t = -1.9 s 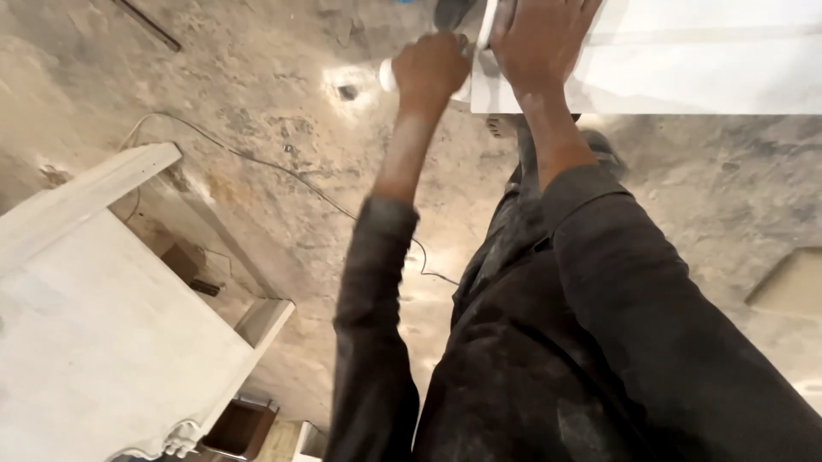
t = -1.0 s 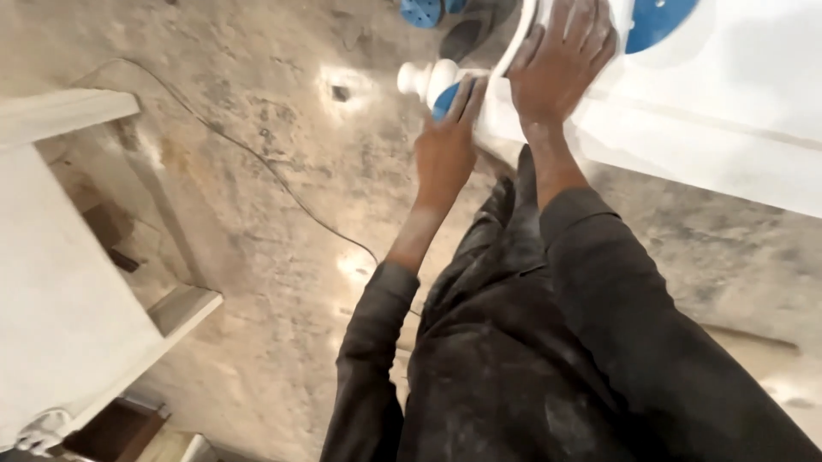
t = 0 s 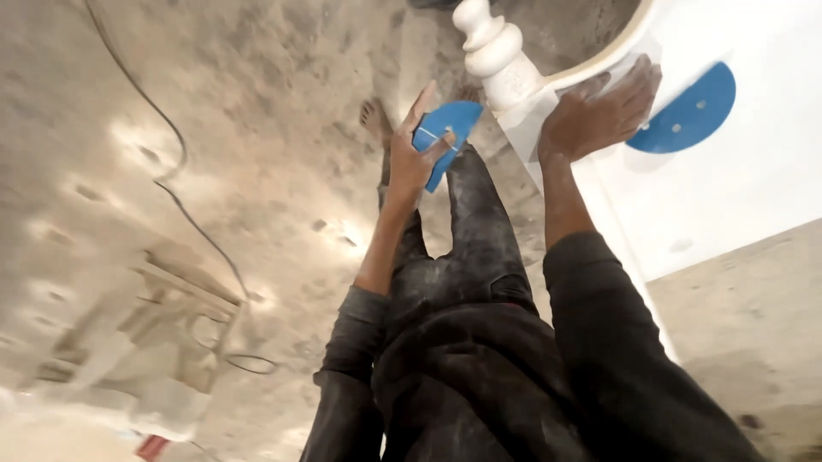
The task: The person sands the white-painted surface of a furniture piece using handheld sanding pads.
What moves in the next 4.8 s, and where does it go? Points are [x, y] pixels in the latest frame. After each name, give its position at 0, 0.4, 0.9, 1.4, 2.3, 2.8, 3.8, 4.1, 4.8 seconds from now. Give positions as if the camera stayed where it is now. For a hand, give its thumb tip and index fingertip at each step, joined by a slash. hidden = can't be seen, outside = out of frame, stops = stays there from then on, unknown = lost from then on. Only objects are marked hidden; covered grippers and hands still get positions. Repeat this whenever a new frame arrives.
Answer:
folded blue sanding pad: [444, 136] [465, 109] [485, 97] [507, 90] [460, 93] [481, 98] [455, 121] [484, 94] [443, 118]
left hand: [452, 128]/[439, 87] [464, 126]/[475, 105] [490, 119]/[497, 92] [510, 108]/[526, 90] [465, 104]/[468, 90] [480, 122]/[490, 93] [458, 132]/[471, 107] [489, 111]/[494, 80] [448, 127]/[454, 108]
right hand: [608, 73]/[647, 53] [607, 72]/[651, 52] [616, 79]/[653, 57] [607, 93]/[640, 67] [559, 72]/[577, 43] [548, 82]/[577, 56] [521, 93]/[552, 51] [538, 79]/[574, 62] [513, 89]/[543, 52]

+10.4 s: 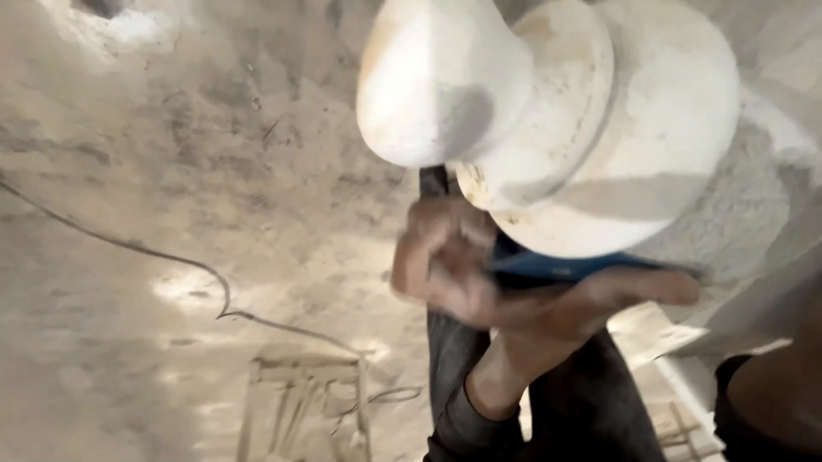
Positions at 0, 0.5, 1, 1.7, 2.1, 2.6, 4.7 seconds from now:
folded blue sanding pad: [578, 267] [599, 255] [561, 243] [544, 282] [549, 248] [569, 236] [584, 343]
left hand: [705, 288]/[436, 234] [682, 272]/[475, 222] [652, 274]/[480, 189] [540, 340]/[495, 183] [559, 316]/[525, 176] [606, 272]/[554, 181] [561, 355]/[615, 274]

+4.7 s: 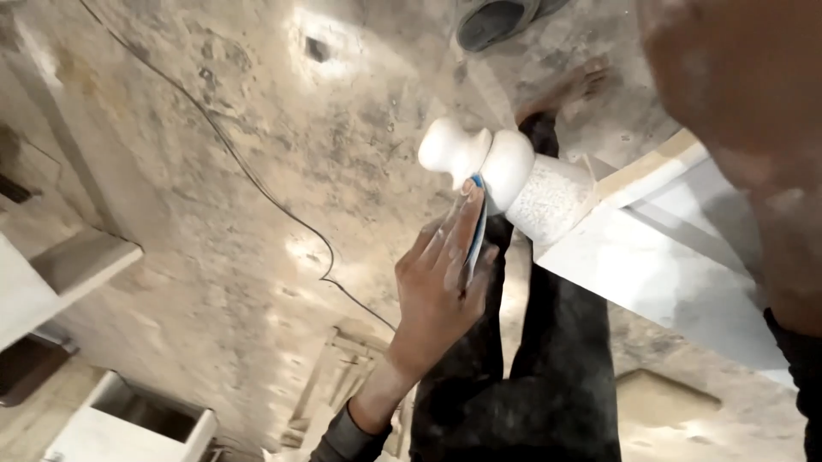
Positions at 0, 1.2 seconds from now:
folded blue sanding pad: [478, 228] [491, 169]
left hand: [481, 248]/[474, 190] [529, 125]/[519, 131]

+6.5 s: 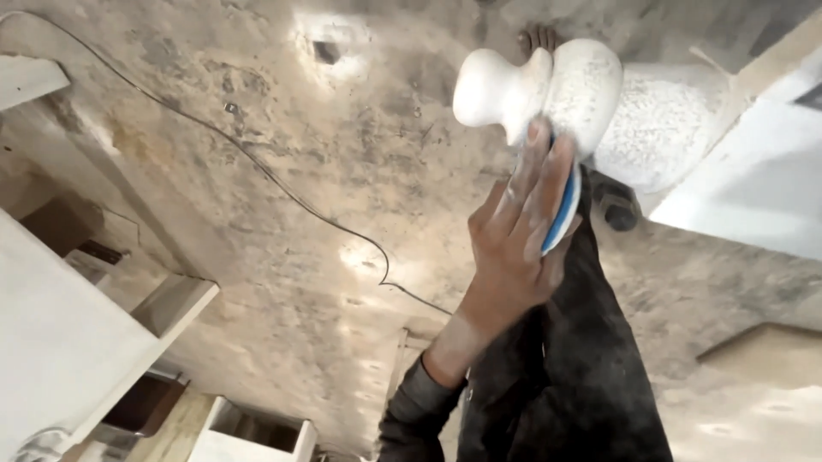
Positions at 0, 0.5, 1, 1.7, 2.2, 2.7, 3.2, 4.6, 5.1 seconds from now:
folded blue sanding pad: [563, 212] [590, 122] [516, 153] [613, 287] [571, 186] [545, 154] [553, 159] [558, 73] [565, 88]
left hand: [568, 192]/[551, 138] [587, 141]/[632, 71] [523, 163]/[526, 122] [380, 287]/[438, 124] outside outside outside [120, 8]/[126, 3] [139, 68]/[159, 84]

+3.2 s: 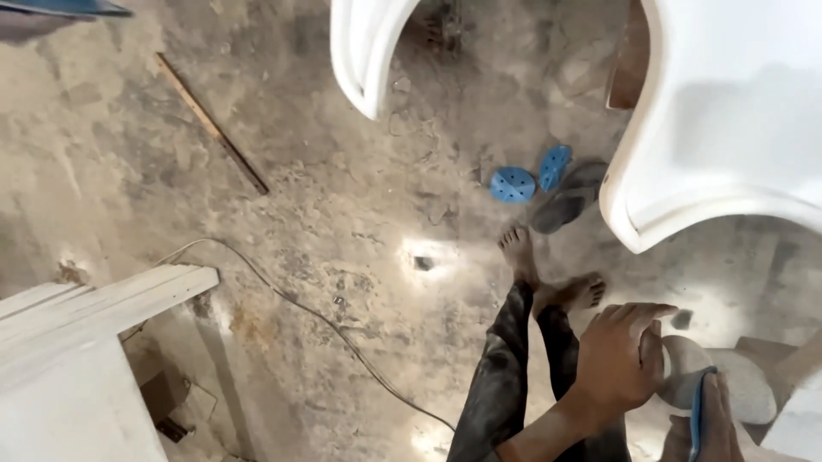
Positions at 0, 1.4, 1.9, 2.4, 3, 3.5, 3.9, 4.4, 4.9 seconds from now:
folded blue sanding pad: [699, 411] [686, 363] [706, 388] [688, 393] [684, 404] [681, 400] [662, 405] [665, 399] [667, 408]
left hand: [655, 327]/[672, 311] [424, 305]/[412, 295] [404, 323]/[399, 325] [389, 239]/[388, 235] [416, 272]/[414, 265] [417, 273]/[419, 265] [406, 275]/[411, 268] [409, 272]/[415, 269] [418, 270]/[424, 267]
right hand: [688, 409]/[714, 380] [684, 377]/[696, 371] [691, 397]/[705, 371] [666, 394]/[694, 366] [669, 405]/[722, 377] [663, 403]/[712, 373] [643, 408]/[695, 378] [647, 420]/[714, 385] [645, 425]/[715, 391]

